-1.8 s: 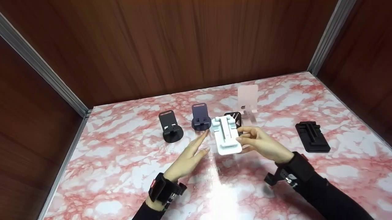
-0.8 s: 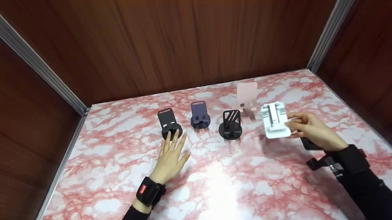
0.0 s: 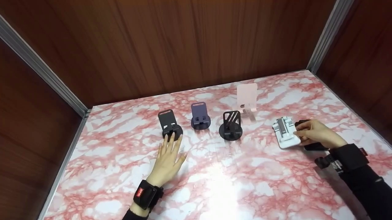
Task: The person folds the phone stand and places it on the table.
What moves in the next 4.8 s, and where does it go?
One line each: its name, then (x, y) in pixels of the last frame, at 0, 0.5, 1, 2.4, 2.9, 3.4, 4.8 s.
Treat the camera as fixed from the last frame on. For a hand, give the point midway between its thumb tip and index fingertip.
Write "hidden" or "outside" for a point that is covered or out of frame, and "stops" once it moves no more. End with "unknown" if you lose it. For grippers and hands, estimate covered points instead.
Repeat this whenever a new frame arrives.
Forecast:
left hand: (187, 143) (187, 143) (187, 144) (198, 138) (205, 136) (208, 136) (207, 138)

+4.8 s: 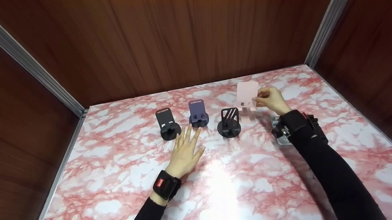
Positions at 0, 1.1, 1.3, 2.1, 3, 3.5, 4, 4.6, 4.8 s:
pink folding phone stand: (247, 100) (254, 99) (256, 101) (254, 110) (225, 122) (216, 123) (213, 126) (211, 128) (210, 129)
right hand: (257, 97) (264, 92) (266, 93) (263, 101) (236, 113) (226, 114) (225, 117) (225, 121) (225, 122)

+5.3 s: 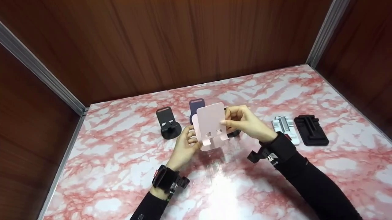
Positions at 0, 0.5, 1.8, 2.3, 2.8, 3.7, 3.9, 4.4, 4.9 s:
right hand: (226, 123) (227, 124) (227, 131) (227, 131) (224, 127) (223, 122) (224, 123) stops

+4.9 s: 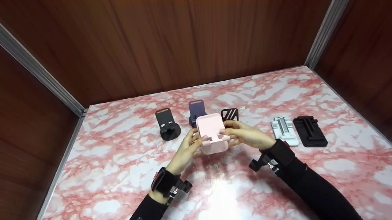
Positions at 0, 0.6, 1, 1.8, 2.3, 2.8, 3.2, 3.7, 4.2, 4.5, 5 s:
pink folding phone stand: (212, 133) (213, 134) (213, 135) (213, 135) (213, 136) (213, 136) (215, 136) (216, 137) (226, 136) (235, 130) (248, 120)
left hand: (208, 131) (209, 133) (209, 134) (210, 136) (209, 137) (210, 138) (211, 137) (212, 139) (207, 141) (201, 140) (196, 139)
right hand: (222, 127) (223, 129) (222, 131) (222, 133) (221, 135) (222, 135) (223, 135) (225, 135) (235, 132) (244, 127) (257, 116)

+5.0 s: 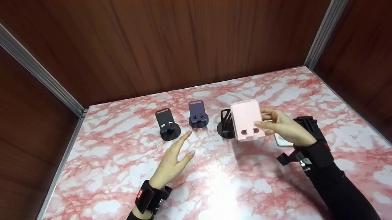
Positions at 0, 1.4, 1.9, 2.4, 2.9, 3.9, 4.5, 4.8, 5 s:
pink folding phone stand: (248, 120) (259, 128) (257, 129) (259, 129) (253, 128) stops
left hand: (196, 139) (191, 140) (191, 139) (191, 139) (191, 140) (196, 140) (205, 129) (213, 124) (218, 119)
right hand: (257, 116) (262, 121) (265, 119) (267, 119) (264, 121) (256, 117) stops

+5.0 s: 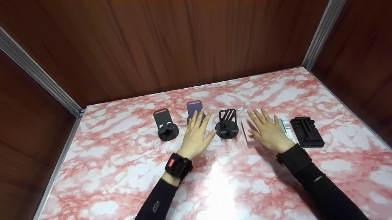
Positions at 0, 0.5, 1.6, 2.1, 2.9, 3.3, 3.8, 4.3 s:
black slotted phone stand with round base: (227, 125) (227, 125) (228, 124) (226, 122) (230, 133) (228, 137) stops
left hand: (216, 120) (221, 114) (225, 120) (224, 117) (227, 129) (225, 132) (221, 132) (221, 132)

